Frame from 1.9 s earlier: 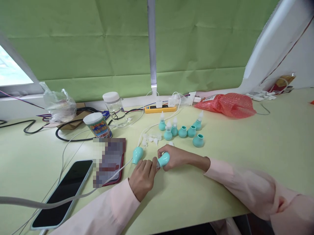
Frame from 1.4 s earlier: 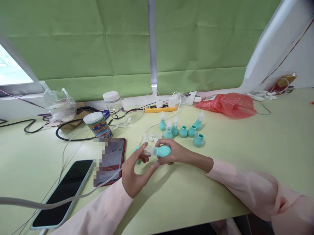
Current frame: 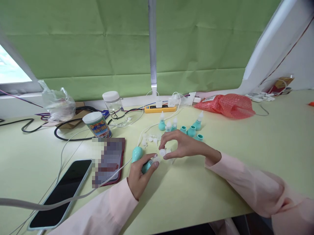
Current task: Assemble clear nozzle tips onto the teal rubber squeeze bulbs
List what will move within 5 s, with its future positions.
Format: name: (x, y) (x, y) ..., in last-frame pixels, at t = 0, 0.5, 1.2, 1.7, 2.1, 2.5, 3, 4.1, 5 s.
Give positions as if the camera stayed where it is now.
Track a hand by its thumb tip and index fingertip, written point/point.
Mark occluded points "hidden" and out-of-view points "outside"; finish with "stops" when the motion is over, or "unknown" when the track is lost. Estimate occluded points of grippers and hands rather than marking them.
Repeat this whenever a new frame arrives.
teal rubber squeeze bulb: (147, 167) (150, 172) (150, 177) (153, 184) (152, 185) (156, 182) (191, 111) (184, 122) (184, 122)
teal rubber squeeze bulb: (137, 154) (137, 154) (137, 154) (137, 154) (137, 154) (137, 154) (137, 154) (138, 152) (154, 163)
clear plastic nozzle tube: (155, 161) (158, 166) (158, 170) (160, 169) (158, 169) (162, 170) (195, 106) hidden (186, 115)
translucent white nozzle tip: (162, 153) (163, 162) (163, 166) (163, 161) (161, 161) (165, 163) (198, 103) hidden (187, 111)
left hand: (158, 162)/(158, 157) (162, 169)/(163, 162) (161, 173)/(164, 163) (160, 164)/(165, 170) (159, 164)/(164, 171) (156, 160)/(165, 162) (159, 166)/(163, 163) (148, 163)/(153, 153) (155, 169)/(158, 161)
right hand: (165, 157)/(161, 152) (166, 165)/(163, 165) (167, 174)/(161, 167) (168, 161)/(160, 156) (167, 163)/(161, 160) (171, 162)/(164, 159) (200, 101)/(201, 104) (187, 109)/(188, 100) (155, 151)/(147, 146)

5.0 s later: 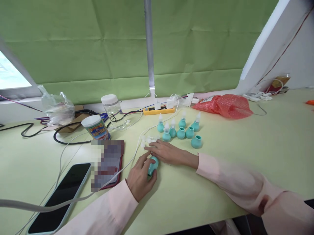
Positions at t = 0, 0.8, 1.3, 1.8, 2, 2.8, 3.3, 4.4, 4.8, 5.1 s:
teal rubber squeeze bulb: (153, 165) (147, 158) (144, 157) (142, 156) (143, 157) (140, 155) stops
clear plastic nozzle tube: (171, 160) (171, 160) (171, 160) (171, 160) (171, 160) (159, 160) (154, 163) stops
left hand: (153, 171)/(156, 163) (148, 161)/(149, 153) (146, 160)/(146, 153) (144, 159)/(144, 147) (146, 161)/(146, 149) (160, 172)/(155, 161) (153, 167)/(156, 160) (155, 167)/(153, 162) stops
right hand: (154, 153)/(145, 148) (162, 144)/(155, 145) (166, 146)/(165, 144) (166, 145)/(165, 147) (168, 146)/(167, 148) (165, 160)/(159, 162) (159, 157)/(157, 161) (158, 164)/(153, 161) (158, 163)/(152, 163) (157, 162)/(150, 163)

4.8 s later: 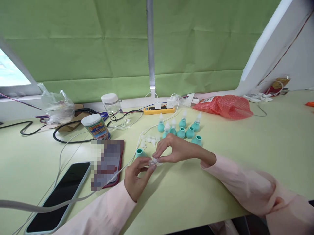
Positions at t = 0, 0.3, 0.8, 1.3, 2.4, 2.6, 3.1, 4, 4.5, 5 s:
teal rubber squeeze bulb: (197, 141) (197, 141) (197, 141) (197, 141) (197, 141) (197, 141) (197, 142) (193, 154) (175, 159) (174, 163)
clear plastic nozzle tube: (153, 163) (153, 162) (154, 161) (156, 162) (157, 165) (153, 161) (154, 163) (155, 163) (159, 165) (158, 165)
left hand: (155, 167)/(152, 162) (154, 166)/(151, 161) (154, 165)/(150, 160) (153, 167)/(152, 161) (154, 169)/(153, 164) (152, 165)/(153, 158) (154, 167)/(156, 161) (156, 168)/(156, 161) (161, 170)/(159, 162) (162, 171)/(160, 162)
right hand: (158, 162)/(152, 163) (157, 162)/(151, 162) (158, 163)/(153, 161) (155, 159)/(155, 164) (152, 162)/(154, 168) (158, 162)/(161, 162) (203, 141)/(198, 133) (201, 155)/(189, 151) (172, 167)/(170, 156) (169, 170)/(171, 160)

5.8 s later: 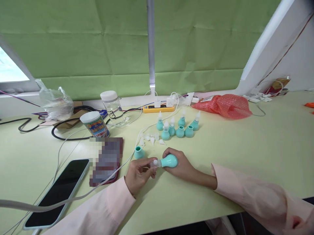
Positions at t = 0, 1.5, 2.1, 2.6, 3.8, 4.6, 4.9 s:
teal rubber squeeze bulb: (170, 161) (159, 168) (150, 169) (147, 172) (147, 175) (145, 177) (167, 160)
clear plastic nozzle tube: (156, 164) (154, 168) (154, 162) (155, 165) (156, 167) (155, 169) (174, 150)
translucent white nozzle tip: (162, 142) (162, 142) (160, 147) (164, 160) (161, 163) (160, 166) (176, 145)
left hand: (159, 167)/(161, 162) (160, 174)/(159, 164) (157, 166)/(159, 165) (158, 169)/(159, 166) (156, 171)/(160, 166) (155, 174)/(159, 167) (149, 167)/(154, 155)
right hand: (165, 166)/(165, 161) (165, 148)/(164, 143) (164, 152)/(164, 151) (169, 160)/(167, 159) (166, 167)/(162, 163) (162, 167)/(159, 166) (173, 142)/(174, 144)

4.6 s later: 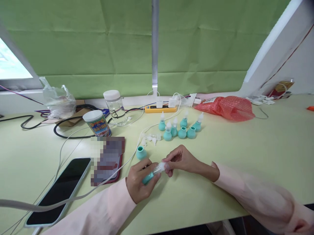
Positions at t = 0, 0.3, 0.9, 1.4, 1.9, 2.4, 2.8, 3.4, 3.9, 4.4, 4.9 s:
teal rubber squeeze bulb: (148, 178) (170, 161) (188, 141) stops
clear plastic nozzle tube: (158, 170) (177, 151) (191, 134) stops
translucent white nozzle tip: (163, 166) (180, 146) (192, 128) stops
clear plastic nozzle tube: (158, 138) (158, 138) (158, 138) hidden hidden hidden hidden (159, 163) (162, 163) (158, 168) (157, 167)
left hand: (158, 174)/(162, 168) (152, 168)/(157, 155) (142, 155)/(147, 143) (136, 150)/(141, 143) (139, 153)/(145, 149) (151, 164)/(156, 164) (154, 169)/(159, 168) (160, 168)/(155, 159) (155, 165)/(158, 158) (156, 170)/(157, 169) (157, 170)/(157, 160)
right hand: (165, 168)/(162, 167) (176, 143)/(178, 145) (187, 125)/(189, 127) (156, 148)/(154, 145) (144, 146)/(146, 147) (155, 143)/(154, 142) (154, 142)/(153, 144) (156, 154)/(155, 154) (158, 153)/(156, 156) (162, 162)/(160, 163) (159, 167)/(156, 166)

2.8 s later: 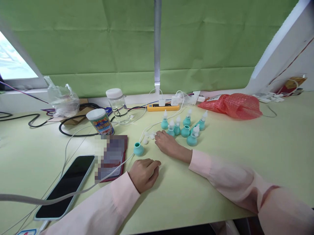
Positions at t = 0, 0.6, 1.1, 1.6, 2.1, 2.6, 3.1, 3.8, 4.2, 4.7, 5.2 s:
left hand: (157, 167)/(161, 166) (162, 167)/(158, 158) (158, 164)/(161, 157) (159, 168)/(160, 168) (159, 169)/(160, 158) (159, 167)/(160, 162) (160, 167)/(159, 160) (160, 166)/(161, 164) (159, 165)/(160, 165) (159, 165)/(161, 166) (158, 167)/(161, 160)
right hand: (157, 141)/(156, 142) (159, 153)/(158, 153) (161, 151)/(159, 154) (164, 161)/(163, 161) (162, 165)/(159, 164) (164, 165)/(160, 163) (165, 165)/(160, 163) (165, 166)/(160, 163) (166, 166)/(161, 166) (165, 166)/(162, 166) (163, 167)/(160, 161)

